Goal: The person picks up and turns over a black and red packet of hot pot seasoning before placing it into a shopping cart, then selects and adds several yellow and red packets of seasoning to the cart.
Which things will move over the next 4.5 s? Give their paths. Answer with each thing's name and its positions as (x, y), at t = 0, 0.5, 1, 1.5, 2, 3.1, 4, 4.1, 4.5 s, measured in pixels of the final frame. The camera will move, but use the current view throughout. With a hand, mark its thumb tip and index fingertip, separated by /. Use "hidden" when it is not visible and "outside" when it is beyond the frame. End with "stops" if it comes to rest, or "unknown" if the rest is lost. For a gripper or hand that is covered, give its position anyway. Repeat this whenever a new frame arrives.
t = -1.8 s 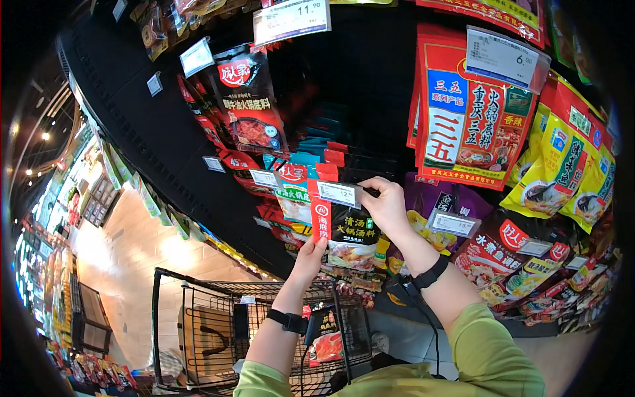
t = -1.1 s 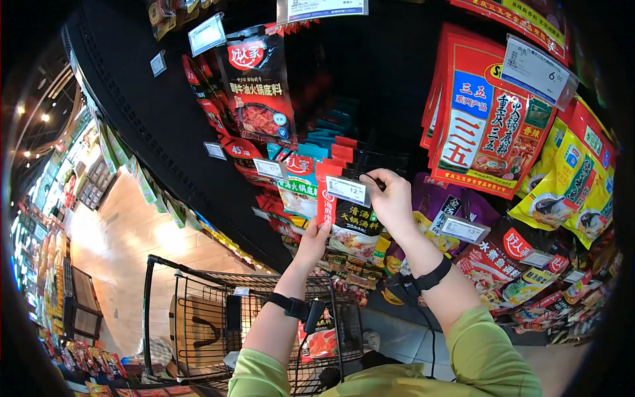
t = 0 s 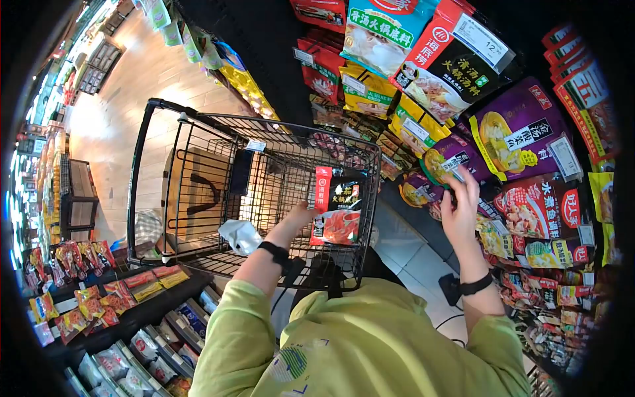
black and red tomato seasoning packet: (337, 206) (335, 209) (286, 213) (225, 278) (221, 302) (188, 308) (224, 281) (215, 291) (309, 390)
left hand: (318, 211)/(307, 207) (333, 216)/(314, 205) (286, 215)/(289, 205) (237, 262)/(249, 243) (216, 269)/(239, 241) (292, 370)/(232, 248) (247, 318)/(251, 248) (260, 315)/(259, 248) (356, 339)/(342, 308)
right hand: (451, 192)/(452, 176) (451, 254)/(453, 243) (404, 264)/(406, 252) (302, 306)/(301, 259) unknown

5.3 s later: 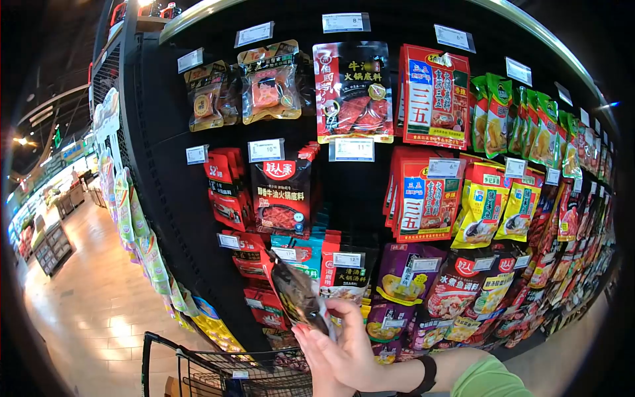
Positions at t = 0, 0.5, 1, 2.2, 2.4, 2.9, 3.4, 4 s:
black and red tomato seasoning packet: (300, 296) (271, 289) (283, 297) (347, 248) (345, 237) (349, 204) (344, 195) (349, 196)
left hand: (348, 357)/(304, 327) (289, 347)/(281, 310) (273, 343)/(281, 311) (324, 277)/(323, 270) (327, 262)/(327, 257) (327, 231)/(327, 226) (326, 219)/(325, 216) (329, 218)/(329, 215)
right hand: (312, 335)/(323, 304) (347, 311)/(340, 272) (345, 318)/(329, 293) (371, 198)/(366, 193) (361, 193)/(362, 189) (357, 161)/(355, 153) (353, 154)/(357, 141) (362, 152)/(362, 147)

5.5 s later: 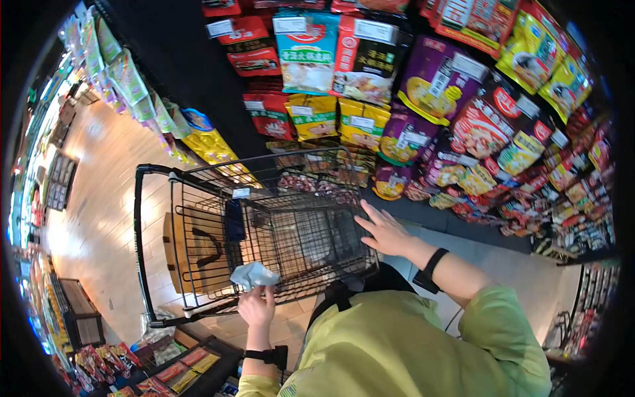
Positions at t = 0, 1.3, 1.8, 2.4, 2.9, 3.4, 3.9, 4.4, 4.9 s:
black wire shopping cart: (256, 238) (258, 253) (216, 254) (192, 251) (193, 254) (192, 258) (193, 264) stops
yellow and green seasoning packets: (313, 117) (313, 117) (313, 117) (313, 117) (313, 117) (313, 117) (314, 118) (307, 143) (213, 190)
left hand: (269, 287)/(264, 289) (295, 328)/(287, 323) (262, 349)/(255, 344) (253, 312)/(239, 300) (235, 251)/(222, 237) (231, 237)/(217, 223) (231, 234)/(214, 223) (218, 235)/(206, 230) (222, 249)/(186, 195)
right hand: (365, 239)/(359, 218) (470, 297)/(469, 294) (452, 275)/(451, 271) (347, 223)/(346, 218) (311, 168)/(309, 166) (315, 109)/(320, 102) (329, 115)/(334, 106) (319, 130)/(320, 128) (219, 170)/(212, 173)

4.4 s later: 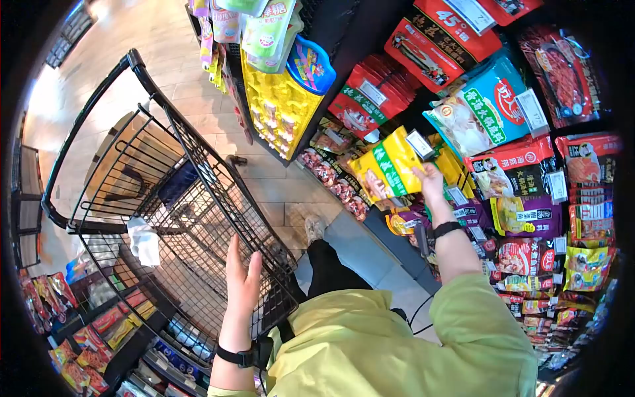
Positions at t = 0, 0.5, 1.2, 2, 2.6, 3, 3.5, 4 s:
yellow and green seasoning packets: (389, 169) (359, 287) (218, 280) (204, 240) stops
yellow and green seasoning packets: (454, 174) (454, 174) (454, 174) (433, 196) (408, 267) (251, 363) (225, 276) (231, 284)
left hand: (256, 255)/(235, 235) (327, 354)/(282, 251) (195, 280)/(186, 267) (292, 304)/(280, 288) (401, 300)/(385, 252) outside (195, 275)/(183, 268) (202, 273)/(167, 262)
right hand: (414, 170)/(416, 168) (423, 300)/(416, 305) (470, 221)/(483, 210) (456, 202)/(454, 200) (451, 277)/(449, 272) (478, 328)/(499, 318) (450, 232)/(446, 227) (478, 192)/(485, 181)

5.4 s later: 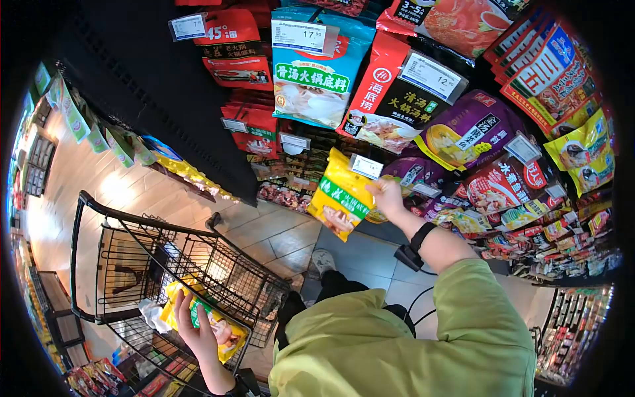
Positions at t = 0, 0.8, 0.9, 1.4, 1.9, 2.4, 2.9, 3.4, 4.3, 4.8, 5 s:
yellow and green seasoning packets: (344, 196) (159, 346) (159, 365) (192, 345) (188, 342) (182, 337) (183, 339) (184, 343) (180, 351) (174, 335) (170, 323)
red and green seasoning packets: (250, 127) (250, 127) (250, 127) (250, 127) (250, 127) (254, 129) (249, 140) (257, 186) (145, 287) (166, 279) (166, 279)
left hand: (198, 308)/(190, 296) (149, 361)/(114, 365) (160, 384)/(120, 373) (194, 359)/(175, 359) (179, 355)/(157, 346) (191, 354)/(172, 347) (203, 359)/(183, 352) (203, 365)/(185, 359) (171, 381)/(159, 377) (175, 333)/(160, 323) (180, 311)/(165, 300)
right hand: (368, 187)/(368, 185) (162, 365)/(149, 366) (134, 364)/(129, 370) (166, 325)/(153, 315) (278, 171)/(288, 152) (262, 126)/(284, 105) (259, 126)/(260, 125) (256, 172)/(258, 168) (146, 299)/(142, 307) (239, 171)/(240, 164) (273, 126)/(298, 106)

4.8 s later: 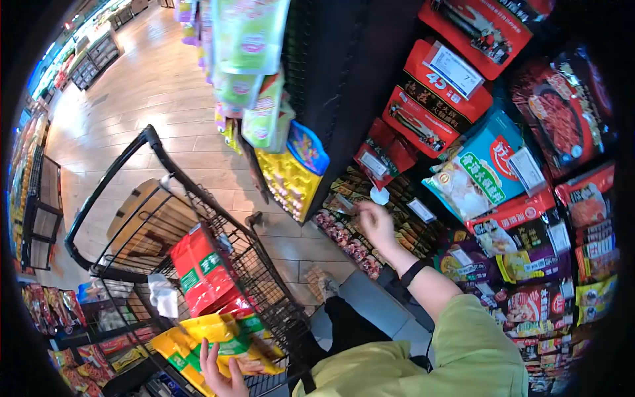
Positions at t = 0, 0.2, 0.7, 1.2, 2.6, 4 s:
yellow and green seasoning packets: (210, 350) (224, 333) (233, 321) (232, 324) (189, 380) (202, 365)
red and green seasoning packets: (385, 154) (385, 154) (384, 154) (377, 160) (189, 321) (154, 307)
left hand: (231, 360)/(215, 345) (254, 342)/(239, 326) (267, 342)/(254, 328) (274, 343)/(266, 330) outside/(189, 393) (191, 374)/(174, 373)
right hand: (362, 213)/(363, 205) (394, 179)/(420, 171) (395, 160)/(411, 149) (399, 156)/(399, 154) (138, 323)/(131, 301) (237, 365)/(237, 354)

